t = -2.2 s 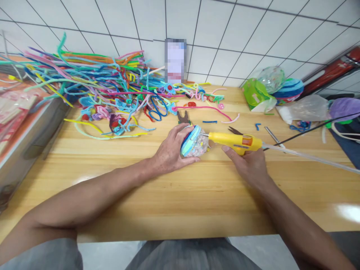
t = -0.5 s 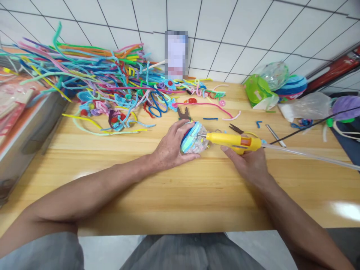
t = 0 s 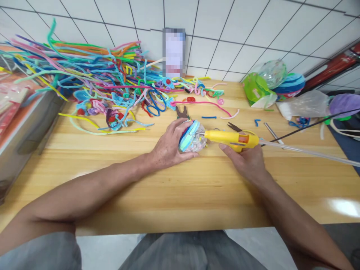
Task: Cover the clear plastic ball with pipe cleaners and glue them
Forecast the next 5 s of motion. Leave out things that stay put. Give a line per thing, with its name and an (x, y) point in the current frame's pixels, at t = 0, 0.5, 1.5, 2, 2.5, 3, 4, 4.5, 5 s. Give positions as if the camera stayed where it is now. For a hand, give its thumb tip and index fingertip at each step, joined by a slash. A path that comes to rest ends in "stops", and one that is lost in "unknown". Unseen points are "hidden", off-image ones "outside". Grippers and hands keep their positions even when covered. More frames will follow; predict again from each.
yellow hot glue gun: (234, 139) (234, 139) (235, 139) (234, 140) (239, 137) (265, 101) (258, 106) stops
left hand: (198, 157)/(194, 123) (197, 157)/(193, 123) (198, 157)/(194, 124) (197, 157)/(194, 123) (196, 155)/(193, 123) (196, 156)/(193, 123) (196, 155)/(193, 123) (197, 157)/(193, 120) (173, 118)/(177, 115)
right hand: (219, 143)/(223, 142) (219, 145)/(221, 141) (219, 144)/(222, 141) (216, 145)/(220, 140) (219, 143)/(218, 139) (255, 110)/(255, 111) unknown

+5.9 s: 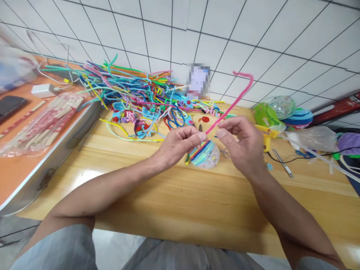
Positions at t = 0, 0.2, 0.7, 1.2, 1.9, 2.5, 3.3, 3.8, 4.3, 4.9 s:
long hot pink pipe cleaner: (234, 103) (240, 110) (250, 107) (253, 114) (248, 130) (239, 136) stops
left hand: (213, 134)/(198, 145) (219, 144)/(201, 153) (221, 154)/(208, 161) (224, 155)/(209, 159) (214, 162)/(211, 152) (210, 164)/(212, 143) (210, 166)/(212, 143) (207, 154)/(208, 146) (208, 156)/(206, 148) (208, 157)/(204, 148)
right hand: (213, 128)/(215, 128) (211, 133)/(217, 142) (221, 132)/(225, 145) (230, 133)/(229, 146) (222, 144)/(223, 144) (215, 148)/(214, 148) (213, 148)/(215, 147) (213, 151)/(216, 149) (211, 154)/(214, 152) (212, 153)/(214, 152)

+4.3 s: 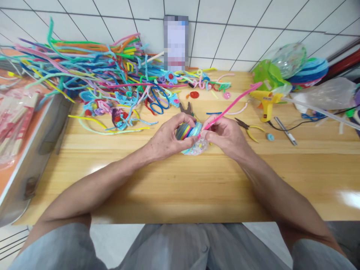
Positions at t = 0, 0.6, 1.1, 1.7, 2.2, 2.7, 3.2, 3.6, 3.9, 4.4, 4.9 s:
long hot pink pipe cleaner: (230, 106) (231, 106) (230, 105) (230, 105) (228, 106) (229, 105) (225, 108) (223, 108) (222, 108) (216, 108) (208, 113)
left hand: (197, 138)/(194, 129) (196, 139)/(192, 130) (198, 139)/(192, 129) (197, 141)/(193, 128) (198, 137)/(195, 128) (197, 142)/(197, 126) (197, 143)/(197, 128) (198, 142)/(197, 128) (195, 144)/(198, 126) (195, 150)/(198, 130) (194, 151)/(199, 131)

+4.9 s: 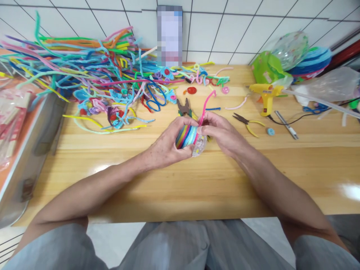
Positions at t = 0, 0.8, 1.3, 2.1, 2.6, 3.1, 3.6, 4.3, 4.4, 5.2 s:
long hot pink pipe cleaner: (205, 107) (203, 109) (202, 101) (209, 108) (212, 103) (209, 106) (210, 107) (209, 106) (211, 106) (206, 106)
left hand: (191, 147)/(196, 127) (193, 145)/(195, 127) (198, 147)/(196, 122) (199, 150)/(197, 120) (199, 148)/(196, 120) (201, 151)/(194, 118) (197, 148)/(195, 121) (197, 145)/(193, 119) (197, 147)/(195, 120) (200, 150)/(196, 120)

